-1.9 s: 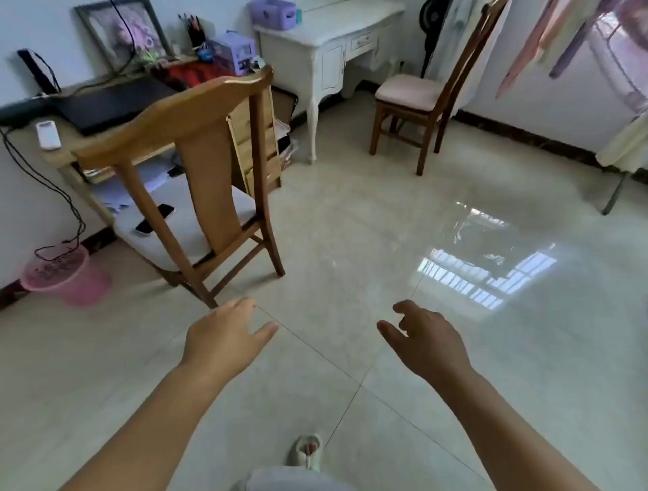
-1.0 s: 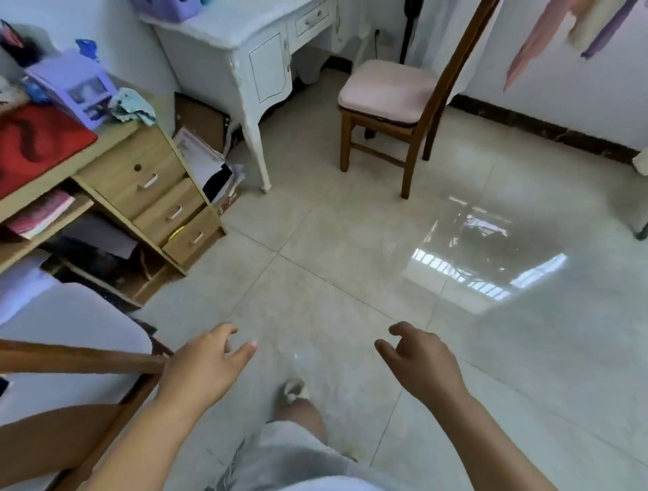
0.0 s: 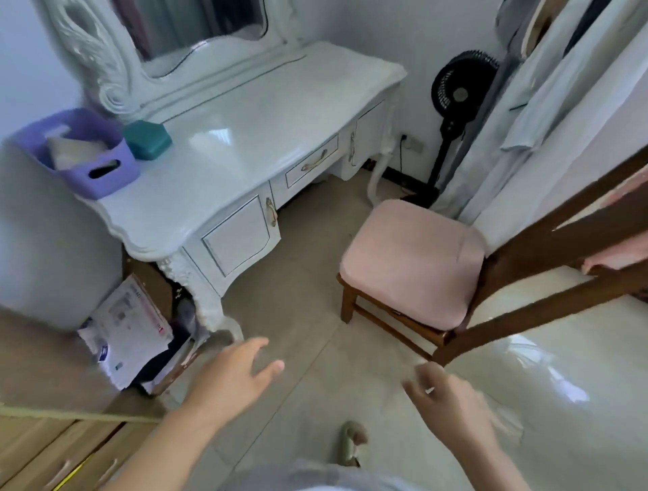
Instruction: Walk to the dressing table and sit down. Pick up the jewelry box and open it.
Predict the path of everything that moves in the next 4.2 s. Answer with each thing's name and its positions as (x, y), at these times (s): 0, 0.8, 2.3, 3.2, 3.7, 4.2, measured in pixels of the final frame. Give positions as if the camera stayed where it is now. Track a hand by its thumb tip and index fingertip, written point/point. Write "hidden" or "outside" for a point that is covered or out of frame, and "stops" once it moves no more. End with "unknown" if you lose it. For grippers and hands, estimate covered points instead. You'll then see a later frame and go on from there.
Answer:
teal jewelry box: (147, 140) (147, 140) (147, 140) (147, 140) (153, 136) (221, 108)
left hand: (284, 353)/(272, 328) (208, 142)/(200, 145) (276, 130)/(259, 132) (179, 134)/(149, 120) (172, 144)/(134, 120) (234, 123)/(201, 94)
right hand: (403, 370)/(412, 364) (263, 129)/(269, 131) (296, 113)/(287, 107) (217, 118)/(207, 117) (186, 125)/(177, 122) (232, 116)/(207, 88)

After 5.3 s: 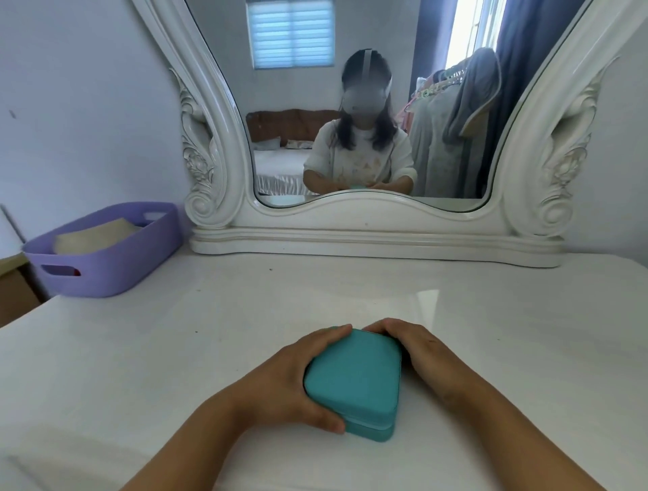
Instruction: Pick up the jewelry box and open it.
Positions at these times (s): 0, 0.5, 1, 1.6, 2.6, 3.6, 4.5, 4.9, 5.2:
teal jewelry box: (355, 383) (352, 382) (352, 383) (356, 391) (351, 380) (346, 351) (351, 393) (352, 390) (355, 389)
left hand: (344, 428)/(354, 327) (317, 344)/(351, 336) (326, 334)/(335, 336) (305, 422)/(310, 431) (336, 413)/(339, 367) (362, 385)/(329, 312) (337, 442)/(354, 348) (347, 436)/(351, 341) (353, 432)/(348, 337)
right hand: (381, 318)/(355, 337) (366, 350)/(353, 334) (367, 348)/(347, 332) (369, 349)/(346, 337) (361, 426)/(377, 344) (370, 385)/(381, 396) (394, 350)/(399, 360) (387, 354)/(373, 331) (364, 443)/(353, 342)

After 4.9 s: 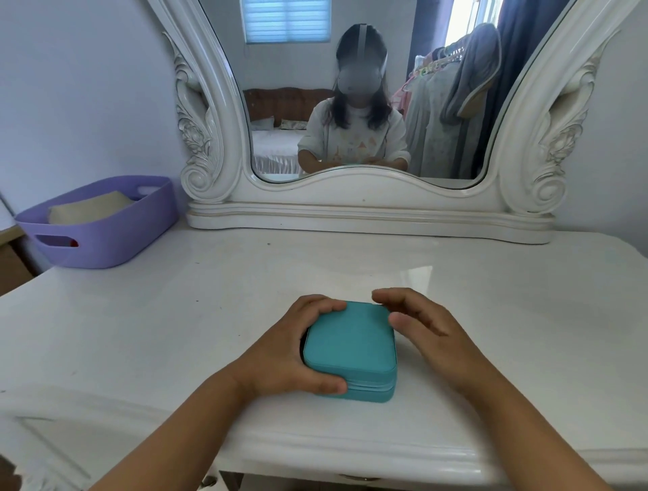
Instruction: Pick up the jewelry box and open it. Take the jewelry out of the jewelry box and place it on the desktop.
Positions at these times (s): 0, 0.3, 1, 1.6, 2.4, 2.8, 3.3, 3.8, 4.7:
teal jewelry box: (351, 349) (354, 348) (352, 329) (352, 332) (351, 328) (350, 326) (350, 324) (353, 319) (353, 319)
brown cord necklace with gold pendant: hidden hidden hidden hidden hidden hidden hidden (354, 288) (379, 301)
left hand: (347, 389)/(351, 306) (352, 386)/(348, 302) (356, 384)/(328, 262) (355, 388)/(331, 270) (362, 373)/(338, 265) (359, 368)/(337, 265) (347, 379)/(332, 269) (333, 338)/(339, 301) (321, 309)/(324, 292)
right hand: (384, 316)/(372, 296) (363, 394)/(352, 305) (390, 246)/(358, 276) (377, 246)/(365, 286) (368, 339)/(358, 308) (354, 332)/(347, 309) (320, 325)/(328, 332) (361, 275)/(358, 284) (386, 283)/(382, 290)

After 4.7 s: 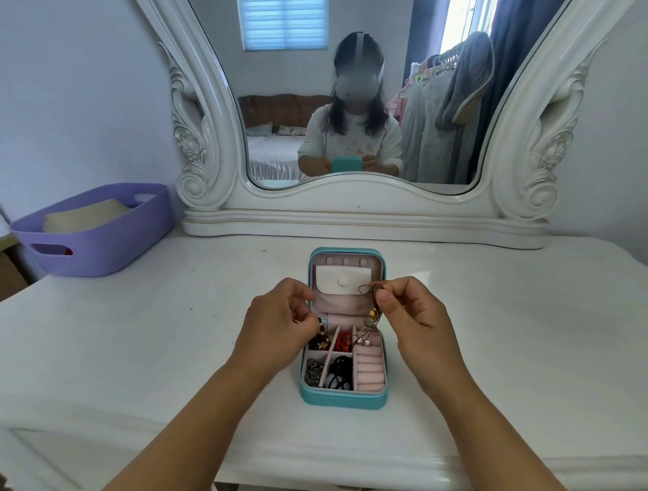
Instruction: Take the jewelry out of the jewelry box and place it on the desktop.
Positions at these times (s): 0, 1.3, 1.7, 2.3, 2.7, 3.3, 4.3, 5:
brown cord necklace with gold pendant: (372, 309) (515, 327) (480, 356) (515, 326) (541, 316) (479, 342) (534, 360) (533, 349)
black and gold bead bracelet: (320, 337) (498, 315) (498, 282) (440, 294) (476, 324) (434, 357) hidden (441, 352)
thin gold chain: hidden (457, 362) (452, 364) (488, 331) (509, 326) (482, 364) (474, 352) hidden
left hand: (314, 317)/(317, 300) (495, 293)/(518, 268) (486, 259)/(506, 234) (429, 274)/(451, 253) (465, 290)/(489, 271) (419, 326)/(442, 312) (457, 334)/(462, 328) (514, 362)/(540, 354)
right hand: (379, 290)/(374, 298) (526, 302)/(523, 307) (485, 337)/(485, 336) (516, 300)/(520, 302) (543, 294)/(536, 291) (477, 325)/(479, 326) (531, 333)/(523, 336) (552, 366)/(554, 365)

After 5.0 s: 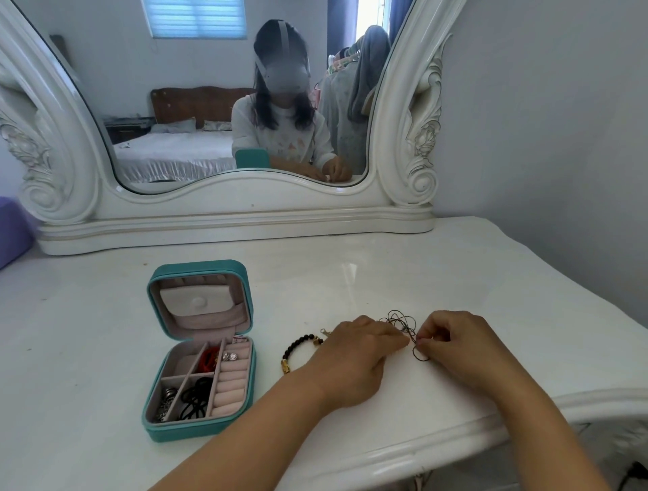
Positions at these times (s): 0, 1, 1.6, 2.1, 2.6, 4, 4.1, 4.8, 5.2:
teal jewelry box: (201, 348) (201, 348) (197, 348) (204, 347) (183, 351) (172, 351) stops
brown cord necklace with gold pendant: (407, 331) (390, 337) (382, 325) stops
small silver stud earring: (226, 356) (226, 356) (226, 356) (226, 356) hidden (299, 388) (298, 390) (308, 402) (308, 402)
small silver stud earring: (234, 356) (234, 356) (234, 356) hidden hidden (313, 393) (312, 398) (330, 399) (330, 399)
left hand: (380, 350)/(409, 336) (350, 358)/(356, 332) (179, 348)/(199, 310) (191, 343)/(189, 289) (167, 354)/(170, 294) (298, 389)/(309, 377) (297, 390)/(311, 372) (276, 381)/(290, 358) (128, 378)/(145, 364)
right hand: (418, 346)/(417, 346) (374, 286)/(373, 283) (216, 375)/(204, 358) (225, 357)/(211, 347) (211, 380)/(199, 373) (313, 400)/(304, 399) (314, 403)/(303, 403) (329, 373)/(317, 371) (201, 386)/(193, 387)

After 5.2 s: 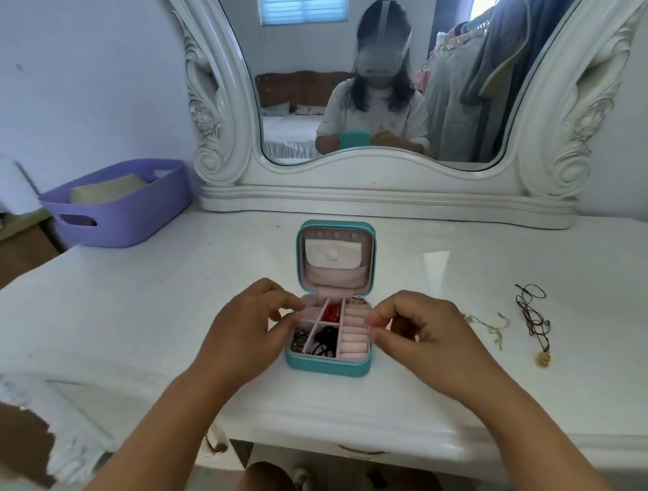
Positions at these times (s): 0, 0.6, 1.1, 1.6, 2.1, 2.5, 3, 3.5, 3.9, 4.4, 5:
teal jewelry box: (332, 301) (331, 300) (333, 298) (320, 288) (318, 283) (318, 283) (318, 283) (318, 283) (318, 283) (316, 286) (292, 284)
black cord necklace with white pendant: (325, 341) (325, 341) (322, 339) (363, 277) (384, 297) (429, 272) (412, 282) (405, 290) (401, 287) stops
left hand: (297, 314)/(308, 305) (306, 324)/(313, 326) (303, 325)/(322, 320) (288, 307)/(313, 292) (385, 273)/(396, 279) (386, 256)/(382, 252) (420, 328)/(427, 327) (411, 319)/(414, 297) (396, 297)/(399, 285) (281, 283)/(309, 264) (267, 287)/(282, 262)
right hand: (368, 331)/(366, 330) (314, 349)/(318, 334) (330, 314)/(331, 328) (384, 212)/(378, 226) (409, 221)/(398, 232) (440, 247)/(436, 230) (413, 235)/(401, 228) (423, 257)/(419, 250) (419, 263)/(417, 250) (329, 315)/(316, 302) (292, 322)/(281, 311)

